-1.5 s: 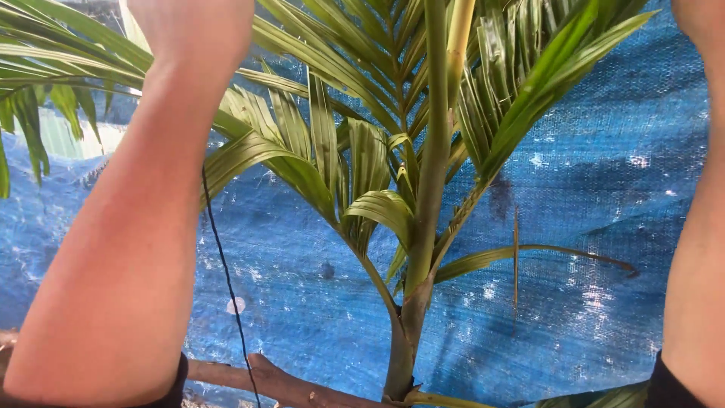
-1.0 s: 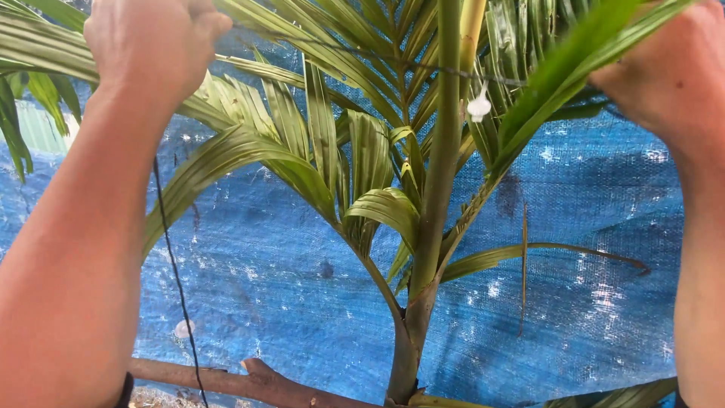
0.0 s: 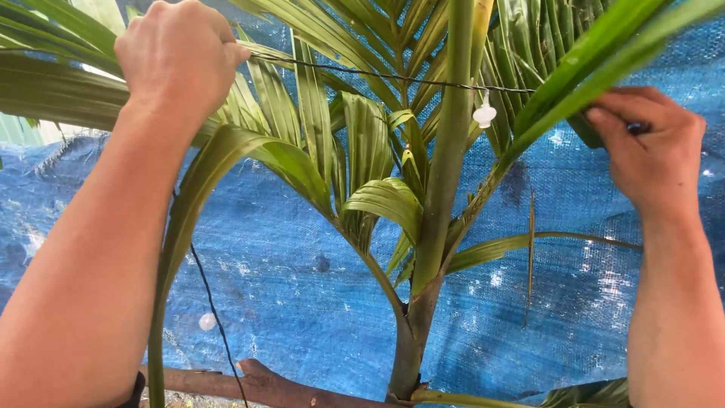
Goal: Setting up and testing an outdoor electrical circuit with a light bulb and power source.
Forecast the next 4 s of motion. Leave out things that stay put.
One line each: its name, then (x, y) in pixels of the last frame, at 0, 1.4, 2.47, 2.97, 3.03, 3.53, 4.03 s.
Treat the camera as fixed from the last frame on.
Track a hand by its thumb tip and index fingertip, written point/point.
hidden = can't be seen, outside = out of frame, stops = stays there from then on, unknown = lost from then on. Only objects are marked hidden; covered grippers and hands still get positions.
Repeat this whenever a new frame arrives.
black wire string lights with small clear bulbs: (385, 76) (342, 126) (160, 168) (130, 178) (125, 181) (76, 209) (76, 223)
black-handled hand tool: (638, 128) hidden hidden (372, 191) (373, 189) (366, 194) (360, 199)
left hand: (243, 46)/(227, 49) (211, 120)/(214, 114) (70, 180)/(92, 188) (24, 192)/(26, 204) (21, 196)/(23, 207) outside outside
right hand: (593, 112)/(589, 102) (547, 158)/(549, 146) (282, 163)/(274, 161) (280, 158)/(273, 163) (298, 167)/(286, 167) (267, 134)/(283, 171) (261, 183)/(248, 181)

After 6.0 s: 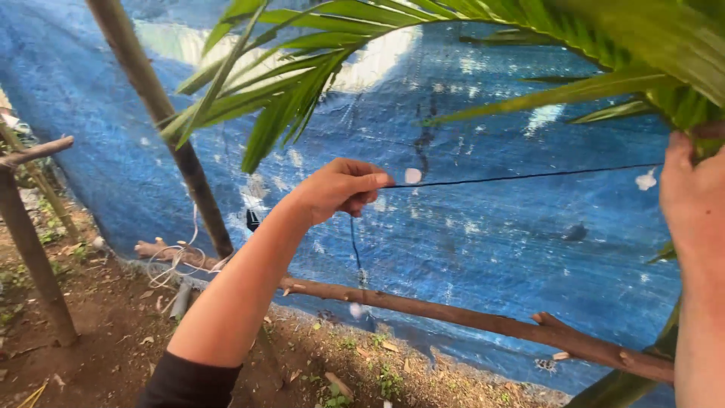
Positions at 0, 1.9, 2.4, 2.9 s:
black wire string lights with small clear bulbs: (453, 182) outside outside outside
left hand: (385, 179)/(394, 188) outside outside (194, 42)/(198, 26)

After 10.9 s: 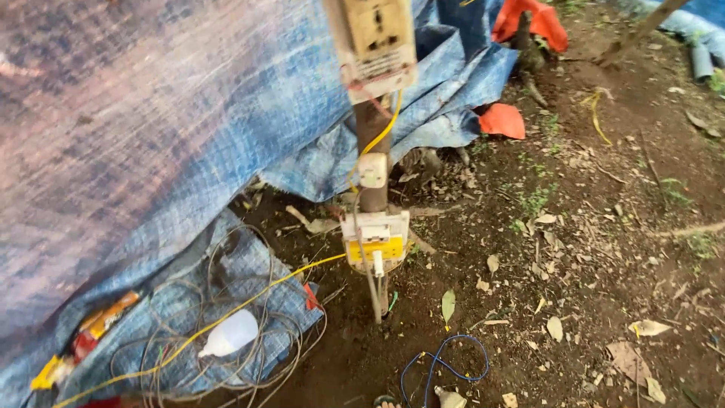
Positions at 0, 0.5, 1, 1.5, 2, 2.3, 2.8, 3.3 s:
black-handled hand tool: hidden hidden (475, 342) (443, 340) (422, 311) (414, 296) (408, 300) (418, 315)

